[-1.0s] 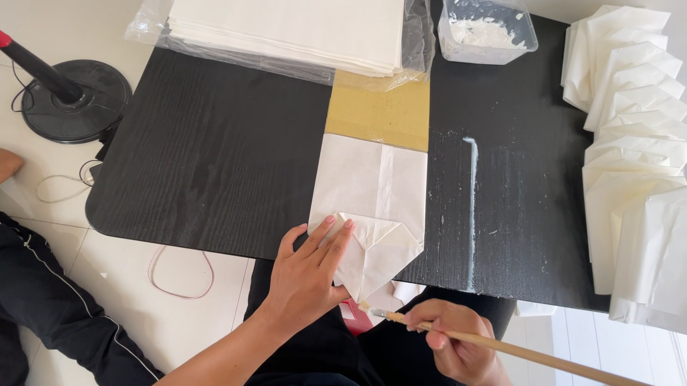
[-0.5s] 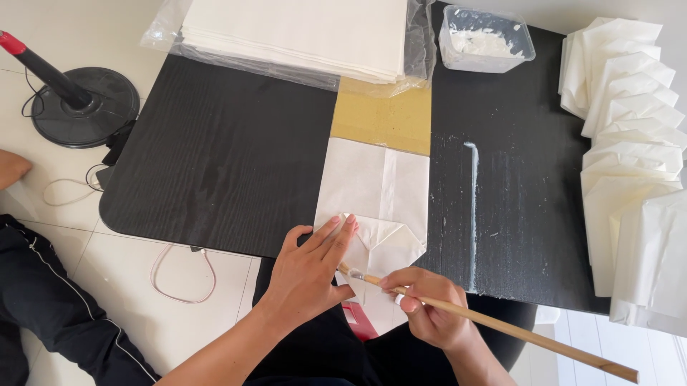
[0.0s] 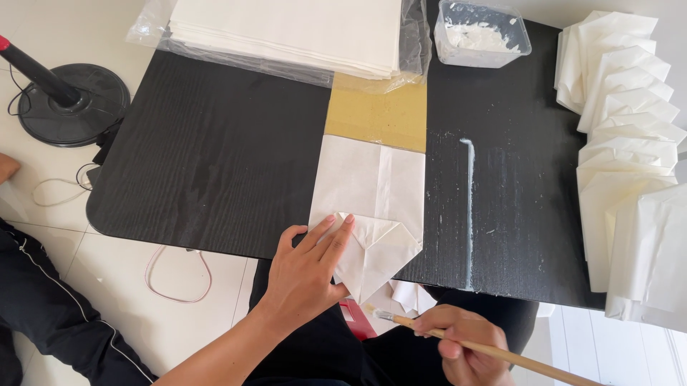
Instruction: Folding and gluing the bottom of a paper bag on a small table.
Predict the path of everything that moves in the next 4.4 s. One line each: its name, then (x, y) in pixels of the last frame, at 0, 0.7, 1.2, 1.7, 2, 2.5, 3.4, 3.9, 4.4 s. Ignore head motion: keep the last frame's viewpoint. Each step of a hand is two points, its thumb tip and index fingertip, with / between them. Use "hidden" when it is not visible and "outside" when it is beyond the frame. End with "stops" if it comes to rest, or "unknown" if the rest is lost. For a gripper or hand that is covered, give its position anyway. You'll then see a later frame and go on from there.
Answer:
wooden glue brush: (494, 352) (498, 348) (497, 323) (502, 341) (525, 322) (530, 308) (586, 46) (521, 57) (522, 59)
white paper bag with folded bottom: (368, 212) (369, 214) (369, 215) (371, 215) (370, 214) (369, 214) (374, 198) (374, 203) (369, 220)
left hand: (346, 268)/(352, 221) (364, 272)/(356, 219) (364, 270)/(357, 220) (366, 271)/(359, 221) (368, 277)/(361, 223) (366, 271)/(360, 222) (380, 268)/(362, 202) (376, 247)/(368, 212) (362, 272)/(364, 272)
right hand: (449, 348)/(450, 336) (448, 340)/(448, 332) (426, 310)/(425, 307) (462, 336)/(466, 332) (445, 307)/(447, 300) (462, 300)/(464, 294) (545, 41)/(546, 34) (491, 60)/(510, 34) (470, 131)/(505, 103)

